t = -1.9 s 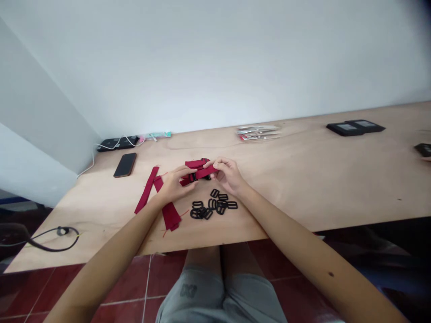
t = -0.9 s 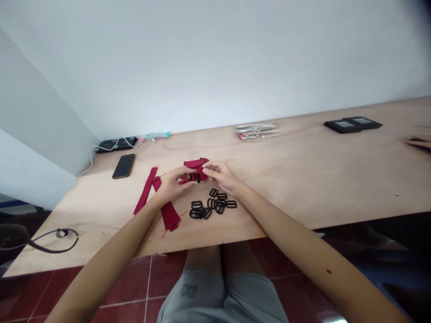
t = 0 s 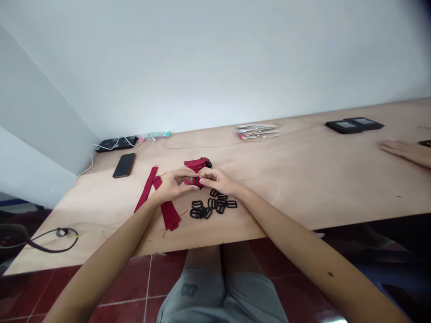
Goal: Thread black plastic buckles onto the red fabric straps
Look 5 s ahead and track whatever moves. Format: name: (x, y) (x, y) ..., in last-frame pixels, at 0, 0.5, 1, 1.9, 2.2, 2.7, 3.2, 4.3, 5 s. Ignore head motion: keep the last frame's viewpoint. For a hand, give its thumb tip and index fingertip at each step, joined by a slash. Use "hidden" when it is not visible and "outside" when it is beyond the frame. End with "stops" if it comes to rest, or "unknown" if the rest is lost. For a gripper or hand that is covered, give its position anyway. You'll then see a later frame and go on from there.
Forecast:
left hand: (198, 189)/(200, 176) (199, 192)/(201, 180) (201, 194)/(203, 184) (200, 190)/(199, 177) (196, 182)/(193, 169) (198, 185)/(196, 172) (199, 184)/(195, 171) (198, 182)/(199, 174) (200, 180)/(196, 170)
right hand: (199, 181)/(198, 184) (199, 185)/(199, 189) (199, 187)/(200, 192) (199, 182)/(200, 184) (200, 178)/(199, 172) (201, 178)/(201, 174) (201, 177)/(200, 169) (202, 172)/(207, 178) (209, 166)/(216, 170)

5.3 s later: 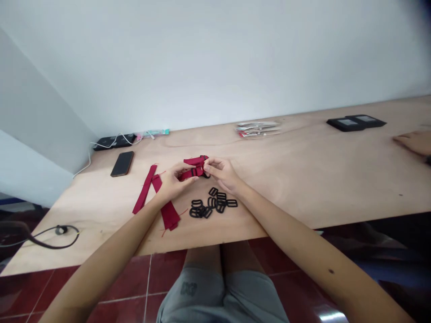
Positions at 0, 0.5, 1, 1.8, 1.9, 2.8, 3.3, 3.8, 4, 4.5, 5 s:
right hand: (203, 167)/(205, 167) (201, 171)/(199, 166) (199, 178)/(197, 166) (199, 177)/(196, 166) (199, 174)/(197, 165) (200, 176)/(200, 168) (199, 176)/(198, 171) (201, 178)/(198, 170) (199, 179)/(195, 171) (199, 177)/(201, 169) (197, 177)/(194, 170)

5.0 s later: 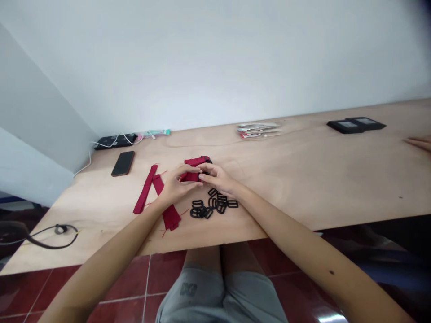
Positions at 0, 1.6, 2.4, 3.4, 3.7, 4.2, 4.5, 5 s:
red fabric strap: (191, 178) (195, 163) (195, 163) hidden hidden hidden hidden hidden
black plastic buckle: (200, 177) (203, 162) (204, 163) hidden hidden hidden hidden hidden
red fabric strap: (169, 210) (169, 210) (163, 204) (188, 167) (196, 165) stops
black plastic buckle: (212, 192) (212, 192) (212, 192) (211, 170) (215, 164) (210, 164) stops
left hand: (203, 185)/(200, 172) (194, 164)/(189, 168) (168, 191)/(170, 191) (188, 165)/(188, 165) (192, 167)/(194, 165) (192, 169)/(192, 170) stops
right hand: (198, 177)/(196, 170) (206, 163)/(206, 160) (208, 181)/(207, 183) (210, 173)/(208, 170) (215, 163)/(215, 160) (212, 165)/(211, 161) (210, 166)/(209, 162) (211, 163)/(211, 161)

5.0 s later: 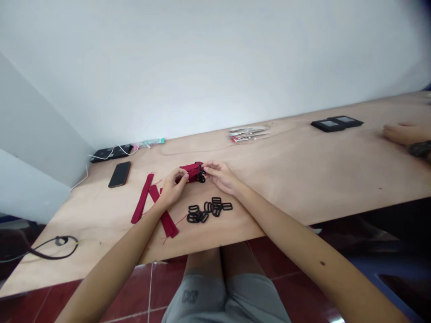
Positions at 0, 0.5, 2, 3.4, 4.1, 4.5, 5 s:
red fabric strap: (192, 172) (192, 173) (196, 173) (190, 178) (191, 179) (191, 180) (193, 184)
black plastic buckle: (201, 169) (197, 171) (191, 174) (193, 177) (194, 178) (195, 180) (197, 182)
left hand: (188, 174)/(188, 177) (189, 174)/(188, 176) (194, 180)/(192, 173) (195, 183)/(193, 175) (195, 183)/(193, 174) (197, 185)/(196, 176) (199, 186)/(199, 178)
right hand: (204, 169)/(204, 167) (203, 169)/(202, 167) (203, 168)/(202, 164) (200, 177)/(195, 171) (204, 171)/(203, 168) (200, 179)/(198, 173) (199, 183)/(194, 174)

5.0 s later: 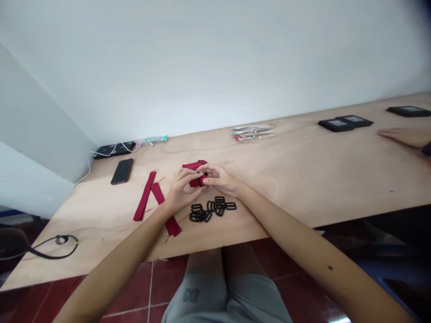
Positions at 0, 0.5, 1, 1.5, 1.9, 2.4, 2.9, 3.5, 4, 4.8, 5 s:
red fabric strap: (196, 182) (198, 185) (194, 181) (187, 178) (187, 176) (187, 177) (188, 177) (192, 178) (196, 179) (196, 181) (200, 177)
black plastic buckle: (200, 180) (191, 181) (184, 181) (182, 180) (180, 178) (181, 179) (182, 180) (184, 182) hidden hidden hidden
black plastic buckle: (211, 206) (211, 206) (211, 206) (211, 206) (206, 193) (208, 193) (209, 190) (202, 176) (200, 177) (198, 179) (195, 180)
left hand: (203, 185)/(203, 176) (205, 187)/(208, 180) (189, 182)/(193, 179) (187, 180)/(190, 179) (186, 179)/(189, 179) (191, 175)/(191, 175) (191, 176)/(194, 174) (197, 178)/(198, 180) (199, 179)/(200, 178) (199, 185)/(200, 177) (199, 186)/(198, 177)
right hand: (202, 182)/(197, 172) (201, 189)/(197, 180) (200, 179)/(208, 182) (204, 202)/(208, 194) (204, 199)/(200, 194) (207, 197)/(203, 190) (207, 193)/(207, 190) (203, 179)/(201, 172) (202, 180)/(202, 175) (203, 175)/(207, 177) (209, 169)/(213, 172)

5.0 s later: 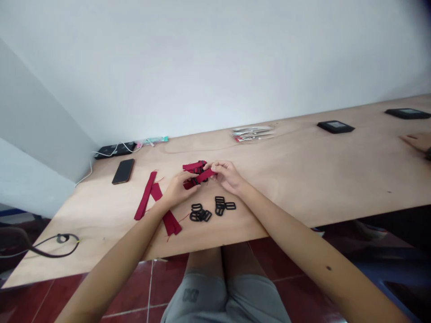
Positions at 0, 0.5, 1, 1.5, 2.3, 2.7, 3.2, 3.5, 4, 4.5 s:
red fabric strap: (201, 177) (199, 178) (201, 177) (196, 178) (192, 180) (192, 180) (197, 176) (199, 175) (195, 178) (193, 179)
right hand: (210, 169)/(214, 172) (211, 165)/(210, 164) (205, 173)/(204, 168) (203, 178)/(200, 172) (201, 178)/(201, 171) (195, 190)/(201, 177) (206, 165)/(209, 171) (211, 162)/(210, 166) (203, 172)/(203, 170) (200, 179)/(197, 172)

